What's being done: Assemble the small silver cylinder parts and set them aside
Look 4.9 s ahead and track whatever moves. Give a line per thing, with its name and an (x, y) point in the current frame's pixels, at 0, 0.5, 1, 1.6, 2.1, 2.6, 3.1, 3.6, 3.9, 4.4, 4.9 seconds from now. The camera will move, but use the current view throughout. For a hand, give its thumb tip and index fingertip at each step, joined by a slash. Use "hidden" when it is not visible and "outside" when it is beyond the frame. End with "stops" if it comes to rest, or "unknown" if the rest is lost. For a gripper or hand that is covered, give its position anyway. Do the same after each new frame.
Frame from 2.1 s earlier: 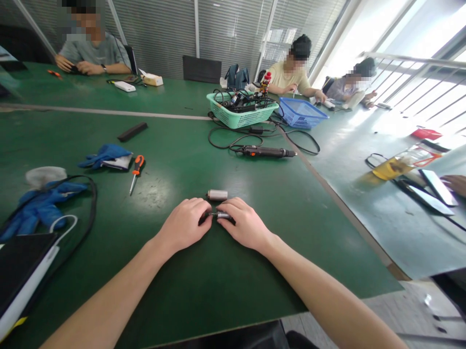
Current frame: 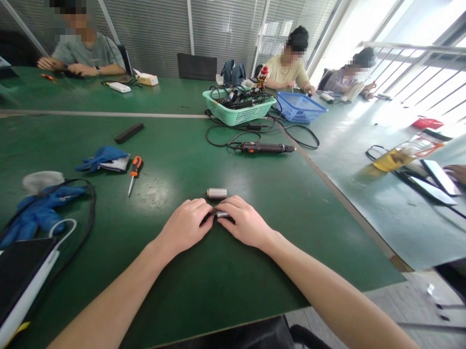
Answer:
right hand: (220, 218)/(213, 213) (222, 220)/(214, 214) (220, 220)/(215, 214) (220, 219)/(215, 215) (222, 219)/(217, 219) (219, 220)/(216, 221) (218, 220)/(215, 221) (217, 220)/(214, 222) stops

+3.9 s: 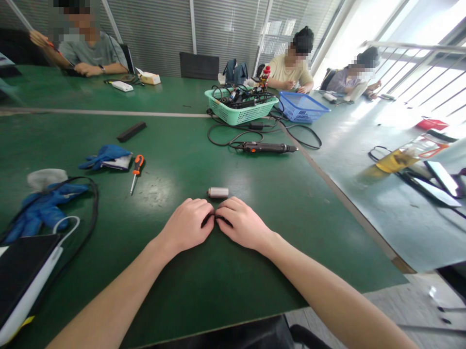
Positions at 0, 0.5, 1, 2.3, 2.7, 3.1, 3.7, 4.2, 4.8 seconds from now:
small silver cylinder with black end: (220, 217) (218, 218) (218, 218) (311, 181) (311, 181) (313, 181) (310, 182) (317, 184) (317, 184)
small silver cylinder with black end: (218, 193) (218, 193) (218, 193) (218, 193) (218, 193) (218, 193) (218, 193) (218, 193) (221, 218)
right hand: (218, 219)/(215, 221) (217, 219)/(214, 221) (215, 219)/(213, 222) (304, 181)/(303, 179) (305, 182)/(303, 179) (305, 183)/(303, 180) (305, 184)/(300, 179) (248, 193)/(246, 182) (214, 223)/(212, 219)

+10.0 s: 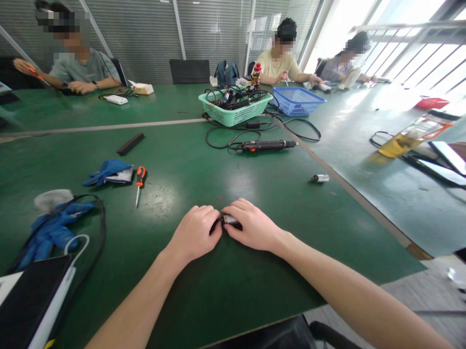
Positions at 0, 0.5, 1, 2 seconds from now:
small silver cylinder with black end: (229, 219) (227, 217) (287, 166) hidden
small black part: (215, 225) (214, 219) (209, 221) (200, 227)
left hand: (218, 222)/(218, 227) (222, 221)/(215, 222) (216, 220)/(212, 222) (202, 225)/(203, 230)
right hand: (227, 224)/(221, 217) (232, 218)/(224, 214) (286, 165)/(286, 164) (206, 210)/(198, 209)

